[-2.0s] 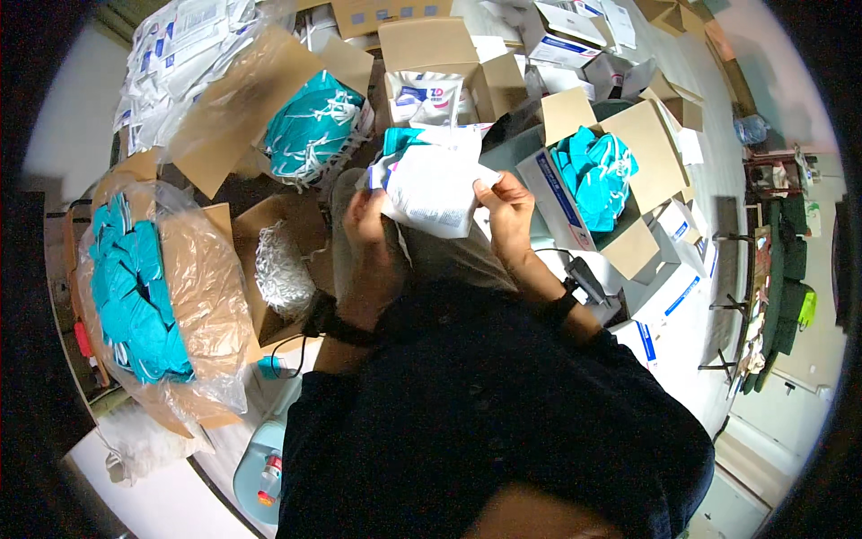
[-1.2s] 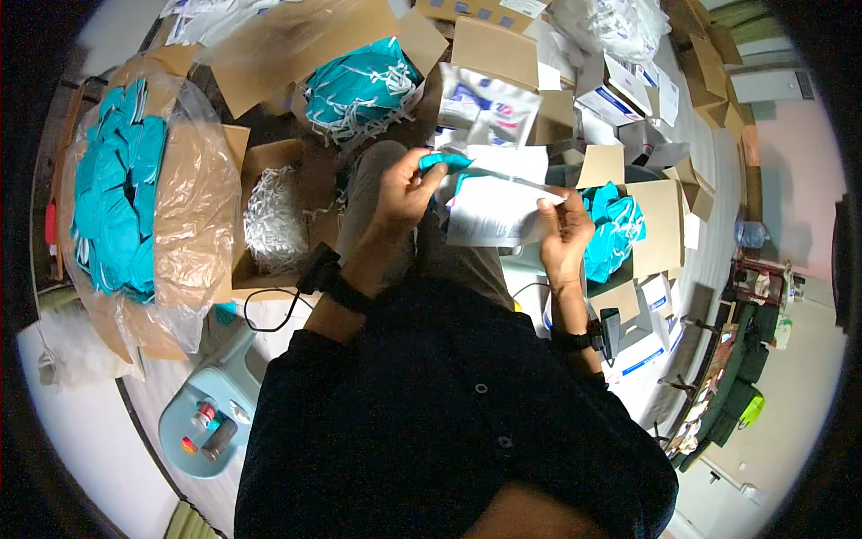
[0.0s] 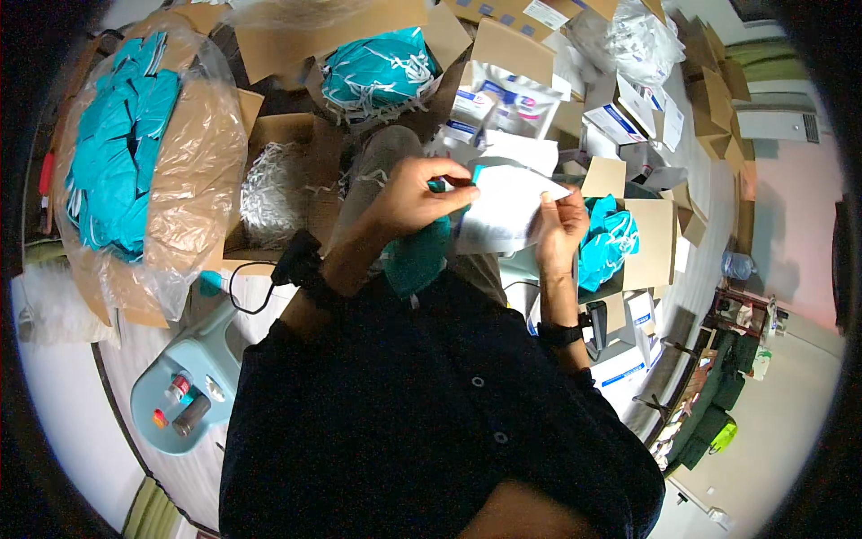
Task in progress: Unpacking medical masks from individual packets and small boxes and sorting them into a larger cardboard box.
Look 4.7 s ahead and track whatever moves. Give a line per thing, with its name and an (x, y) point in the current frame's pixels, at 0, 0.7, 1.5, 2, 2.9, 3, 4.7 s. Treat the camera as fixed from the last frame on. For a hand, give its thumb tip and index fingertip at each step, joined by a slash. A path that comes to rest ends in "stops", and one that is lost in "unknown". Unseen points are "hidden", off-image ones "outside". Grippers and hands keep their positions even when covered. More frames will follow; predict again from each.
first bunch of white mask packets: (509, 199) (524, 144) outside hidden hidden hidden hidden
first bunch of teal masks: (418, 253) (361, 153) (393, 196) (392, 173) (603, 222) (610, 217) hidden
left hand: (470, 196)/(470, 190) (319, 146)/(325, 140) (358, 195)/(364, 189) (360, 119)/(380, 132) (417, 151)/(424, 160) (413, 149)/(415, 154) (487, 129)/(488, 103)
right hand: (545, 195)/(549, 188) (572, 147)/(578, 138) outside (371, 210)/(387, 130) (582, 213)/(606, 209) (571, 201)/(589, 194) (536, 140)/(534, 129)

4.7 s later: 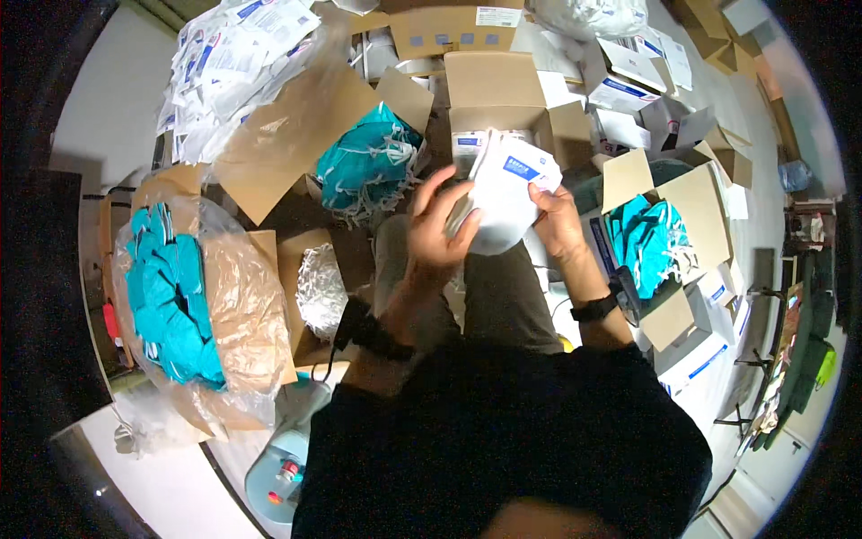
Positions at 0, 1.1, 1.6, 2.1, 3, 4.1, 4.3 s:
second bunch of white mask packets: (506, 191) (487, 275) (474, 268) (461, 290) (469, 313) (477, 328) (471, 317)
second bunch of teal masks: hidden hidden hidden (481, 301) (485, 339) (497, 344) (499, 327)
left hand: (466, 209)/(455, 182) (482, 273)/(484, 258) (492, 282)/(486, 276) (435, 304)/(433, 294) (458, 286)/(453, 279) (464, 294)/(459, 288) (451, 279)/(445, 268)
right hand: (530, 183)/(525, 170) (498, 263)/(506, 248) (476, 212)/(487, 226) (501, 224)/(501, 232) (463, 268)/(469, 264) (461, 271)/(455, 267) (465, 263)/(466, 263)

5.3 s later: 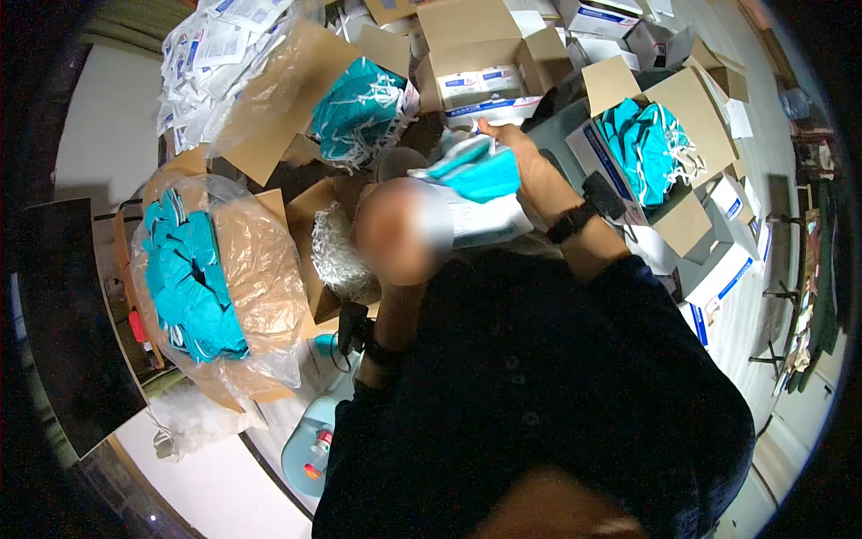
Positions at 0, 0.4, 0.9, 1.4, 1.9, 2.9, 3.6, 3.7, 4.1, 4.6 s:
second bunch of white mask packets: (480, 209) (424, 155) (445, 161) (463, 147) (476, 140) (510, 125) (496, 216) (499, 197) (480, 179) (226, 32)
second bunch of teal masks: (478, 172) (411, 128) (426, 154) (431, 160) (436, 151) (379, 164) (670, 105) (660, 139) stops
left hand: (408, 192)/(409, 184) (342, 160)/(353, 155) (409, 169)/(404, 153) (412, 164)/(405, 155) (415, 155)/(394, 133) (359, 166)/(355, 162) (663, 107)/(635, 62) (614, 148)/(603, 99) (482, 197)/(478, 170) (239, 47)/(217, 46)
right hand: (479, 115)/(474, 130) (466, 227)/(446, 167) (477, 156)/(468, 141) (487, 133)/(481, 124) (496, 128)/(486, 118) (531, 119)/(525, 120) (492, 180)/(489, 170) (507, 174)/(504, 163) (497, 166)/(492, 162) (502, 107)/(498, 109)

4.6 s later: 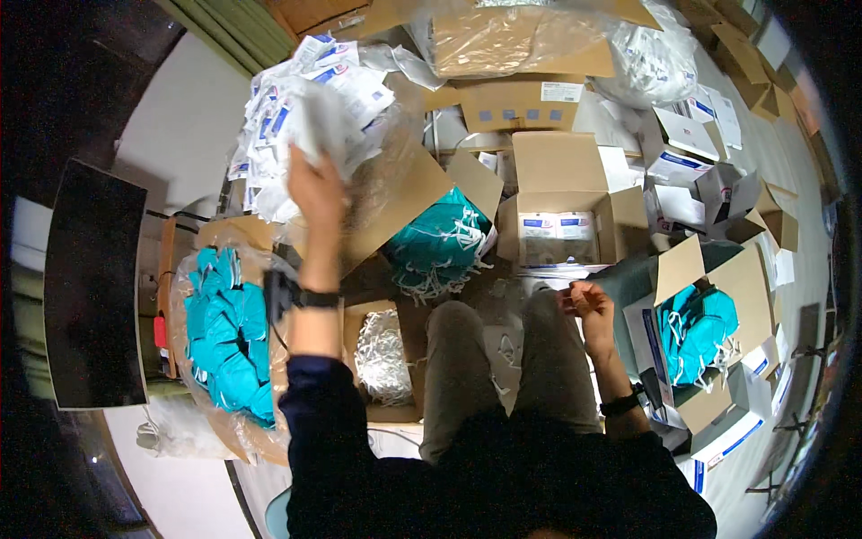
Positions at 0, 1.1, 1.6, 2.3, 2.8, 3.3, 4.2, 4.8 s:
third bunch of white mask packets: (575, 229) (581, 245) (581, 233) (565, 313) (536, 374) (534, 357) (504, 411) (505, 414)
left hand: (329, 152)/(305, 141) (354, 151)/(354, 136) (331, 131)/(325, 108) (558, 303)/(547, 286) (537, 364)/(531, 359) (532, 399)/(532, 395) (498, 396)/(494, 391) (508, 391)/(501, 388)
right hand: (577, 288)/(572, 286) (569, 241)/(593, 240) (583, 232)/(597, 223) (577, 319)/(579, 294) (551, 361)/(557, 352) (532, 327)/(537, 332) (513, 381)/(523, 369) (513, 385)/(518, 385)

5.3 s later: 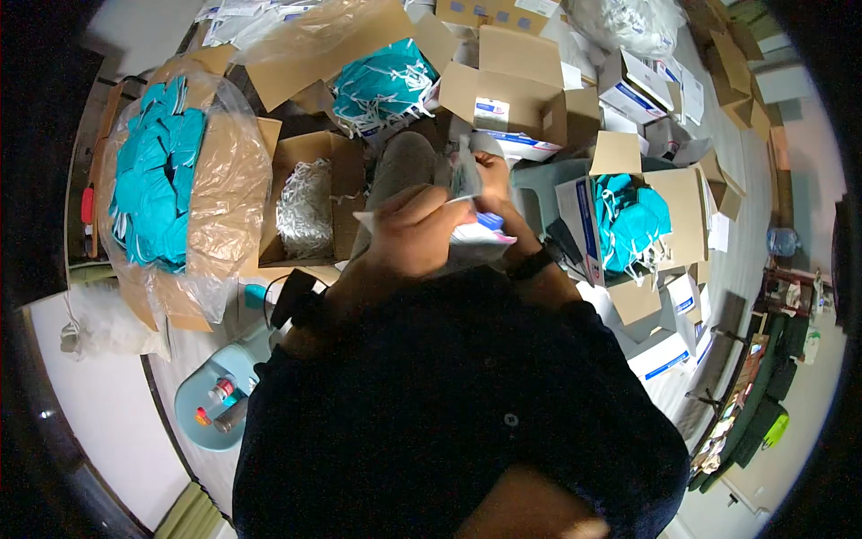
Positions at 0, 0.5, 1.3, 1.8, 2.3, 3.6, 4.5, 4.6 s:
third bunch of white mask packets: (466, 226) (441, 232) (471, 215) (432, 158) (414, 142) (482, 158) (461, 169) (456, 170)
third bunch of teal masks: hidden hidden hidden hidden hidden (388, 130) (378, 261) (376, 263)
left hand: (470, 236)/(463, 224) (434, 195)/(423, 199) (452, 206)/(453, 201) (371, 126)/(379, 132) (348, 119)/(353, 113) (359, 133)/(353, 122) (424, 208)/(431, 184) (419, 209)/(428, 187)
right hand: (468, 169)/(466, 175) (464, 151)/(456, 155) (467, 153)/(469, 164) (550, 162)/(496, 154) (453, 229)/(449, 161) (517, 178)/(533, 143) (495, 177)/(496, 176) (494, 175)/(495, 173)

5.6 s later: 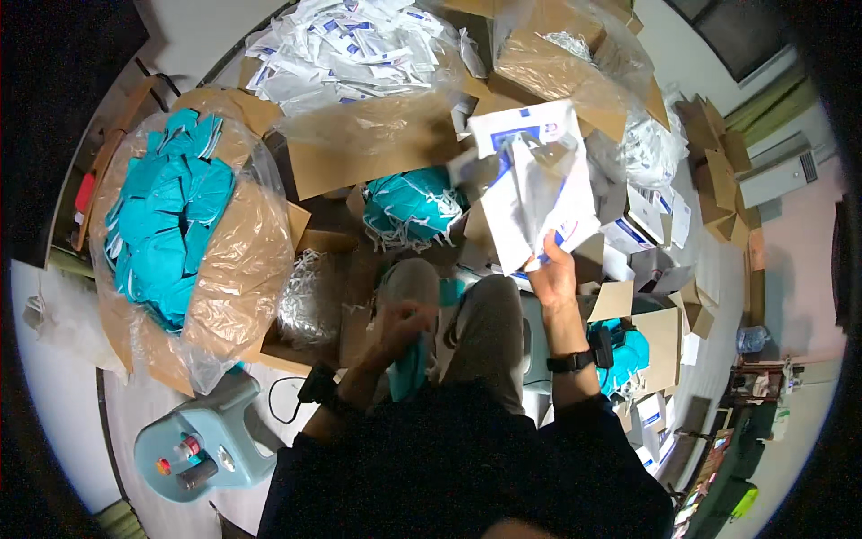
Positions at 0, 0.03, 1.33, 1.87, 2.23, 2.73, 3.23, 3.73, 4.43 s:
third bunch of teal masks: (409, 367) (408, 364) (449, 282) (468, 281) (443, 241) (422, 202) stops
single teal mask: (451, 290) (451, 290) (451, 290) (442, 295) (433, 300) (437, 201) hidden hidden hidden
fourth bunch of white mask packets: (510, 244) (510, 244) (510, 244) (510, 244) (510, 244) (510, 244) (510, 244) (515, 243) (541, 275)
left hand: (432, 310)/(423, 326) (435, 309)/(425, 322) (473, 241)/(458, 255) (490, 257)/(469, 271) (423, 178)/(438, 204) (425, 199)/(412, 182) (425, 221)/(424, 200) (418, 214)/(417, 192) (515, 272)/(511, 257)
right hand: (551, 238)/(548, 224) (545, 228)/(542, 213) (447, 301)/(451, 302) (453, 300)/(462, 296) (447, 286)/(448, 269) (435, 203)/(439, 208) (521, 248)/(522, 247) (515, 248)/(524, 252) (532, 289)/(531, 277)

